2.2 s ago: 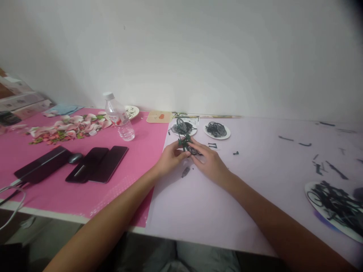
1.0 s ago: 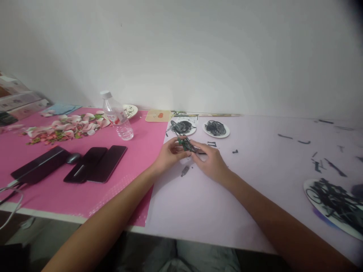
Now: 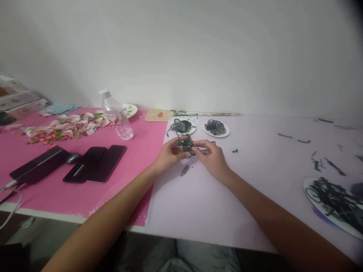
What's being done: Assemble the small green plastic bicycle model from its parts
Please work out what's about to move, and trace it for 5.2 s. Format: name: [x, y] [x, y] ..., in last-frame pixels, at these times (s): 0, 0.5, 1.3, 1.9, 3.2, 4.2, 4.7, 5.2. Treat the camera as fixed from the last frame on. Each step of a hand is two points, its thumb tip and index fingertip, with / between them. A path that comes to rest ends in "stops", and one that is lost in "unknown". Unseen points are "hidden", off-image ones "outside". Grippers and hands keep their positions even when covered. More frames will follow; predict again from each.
green plastic bicycle model: [184, 139] [185, 139] [185, 137] [186, 138] [186, 143] [176, 133] [180, 134] [185, 138]
small dark rear rack piece: [184, 170] [184, 170] [184, 170] [184, 170] [184, 170] [183, 172] [185, 152] [188, 147]
left hand: [192, 155]/[188, 138] [193, 156]/[190, 138] [193, 157]/[190, 138] [193, 155]/[191, 138] [183, 139]/[189, 138] [171, 132]/[176, 130] [175, 135]/[178, 134] [184, 142]/[187, 142]
right hand: [194, 148]/[193, 144] [196, 145]/[195, 146] [198, 145]/[196, 146] [198, 145]/[196, 145] [196, 146]/[196, 147] [185, 171]/[183, 171] [189, 156]/[187, 155] [194, 150]/[192, 149]

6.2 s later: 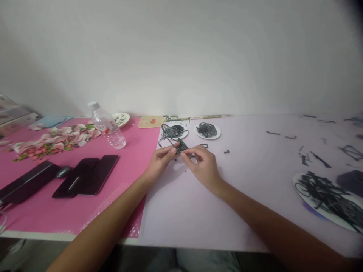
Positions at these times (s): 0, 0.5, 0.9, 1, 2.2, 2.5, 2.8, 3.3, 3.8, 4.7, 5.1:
green plastic bicycle model: [176, 142] [176, 143] [175, 143] [174, 143] [173, 143] [174, 143] [174, 142] [173, 143] [174, 144] [169, 137] [170, 140]
small black-handled screwdriver: [195, 156] [195, 156] [195, 156] [195, 156] [195, 156] hidden hidden hidden hidden [194, 152] [190, 148]
left hand: [175, 150]/[180, 147] [176, 149]/[180, 150] [168, 143]/[174, 137] [166, 142]/[173, 137] [168, 144]/[174, 140] [168, 144]/[175, 140] [168, 144]/[174, 139] [169, 142]/[174, 139] [173, 146]/[174, 143] [171, 146]/[169, 138] [172, 147]/[171, 141]
right hand: [184, 154]/[183, 155] [184, 155]/[181, 156] [189, 158]/[183, 140] [189, 159]/[182, 141] [188, 156]/[182, 143] [188, 156]/[181, 144] [188, 157]/[181, 144] [184, 159]/[177, 144] [183, 160]/[176, 149] [193, 152]/[195, 154] [194, 148]/[192, 150]

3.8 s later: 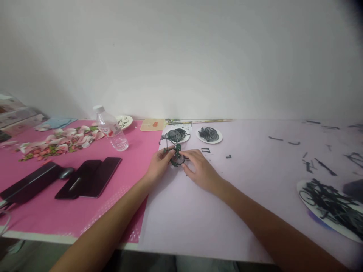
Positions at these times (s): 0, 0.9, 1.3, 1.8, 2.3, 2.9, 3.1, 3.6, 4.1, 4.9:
green plastic bicycle model: [176, 148] [171, 141] [172, 144] [176, 145] [176, 146] [176, 146] [176, 146] [180, 146] [181, 147] [175, 148]
small black-handled screwdriver: hidden [196, 157] [192, 152] [185, 154] [185, 154] [187, 155] [188, 156] [190, 158] [189, 159] [200, 152]
left hand: [175, 150]/[176, 146] [172, 149]/[171, 142] [174, 150]/[173, 144] [178, 154]/[179, 147] [179, 154]/[179, 147] [179, 155]/[180, 147] [179, 155]/[181, 148] [182, 158]/[184, 149] [182, 158]/[184, 149] [176, 150]/[173, 147]
right hand: [185, 164]/[178, 153] [195, 156]/[196, 158] [196, 152]/[193, 154] [189, 157]/[183, 153] [189, 157]/[184, 153] [188, 158]/[184, 155] [187, 157]/[185, 156] [189, 159]/[190, 161] [189, 157]/[194, 165] [196, 151]/[198, 152]

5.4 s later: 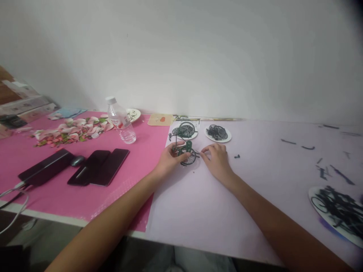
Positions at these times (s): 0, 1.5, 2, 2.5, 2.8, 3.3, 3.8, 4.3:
green plastic bicycle model: [184, 144] [191, 147] [195, 143] [194, 145] [195, 145] [198, 151] stops
left hand: [190, 153]/[183, 143] [194, 159]/[191, 148] [196, 161]/[192, 148] [195, 157]/[192, 157] [194, 158]/[191, 156] [195, 163]/[194, 160] [194, 164]/[194, 162] [193, 163]/[192, 160]
right hand: [201, 152]/[203, 153] [201, 147]/[197, 149] [201, 146]/[200, 146] [199, 147]/[199, 148] [202, 145]/[200, 149] [199, 148]/[198, 148] stops

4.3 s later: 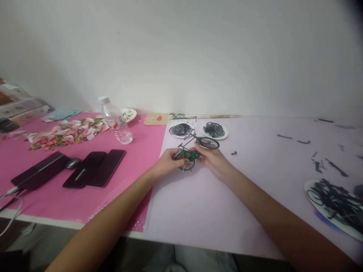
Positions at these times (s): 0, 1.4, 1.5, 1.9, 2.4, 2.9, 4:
green plastic bicycle model: [195, 149] [190, 147] [190, 147] [184, 143] [187, 144] stops
left hand: [190, 161]/[189, 158] [186, 151]/[188, 149] [186, 151]/[188, 149] [181, 145]/[182, 143] [185, 150]/[187, 149] [187, 152]/[188, 152] [189, 159]/[190, 147]
right hand: [196, 145]/[195, 144] [196, 145]/[194, 145] [197, 143]/[194, 145] [194, 152]/[190, 152] [191, 160]/[184, 164] [187, 162]/[185, 163] [190, 157]/[188, 159]

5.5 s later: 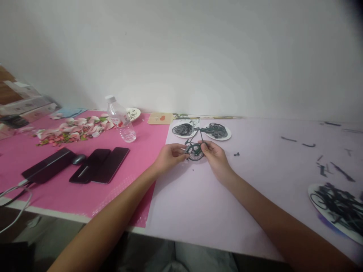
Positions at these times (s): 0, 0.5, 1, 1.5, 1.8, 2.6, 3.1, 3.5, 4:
green plastic bicycle model: [199, 140] [198, 140] [198, 141] [194, 143] [194, 146] [191, 144] [194, 145] [192, 149] [191, 152]
small dark rear rack piece: hidden hidden hidden hidden hidden hidden [191, 152] [189, 160] [196, 160]
left hand: [192, 156]/[188, 148] [192, 157]/[188, 149] [193, 157]/[190, 152] [191, 151]/[191, 149] [193, 161]/[191, 149] [182, 143]/[188, 147] [187, 147]/[188, 149] [192, 155]/[194, 147] [191, 154]/[192, 145]
right hand: [201, 143]/[199, 142] [201, 143]/[198, 142] [199, 145]/[196, 143] [195, 148]/[192, 146] [194, 151]/[192, 147] [196, 148]/[194, 145] [198, 146]/[195, 144] [196, 150]/[190, 148] [194, 150]/[192, 148]

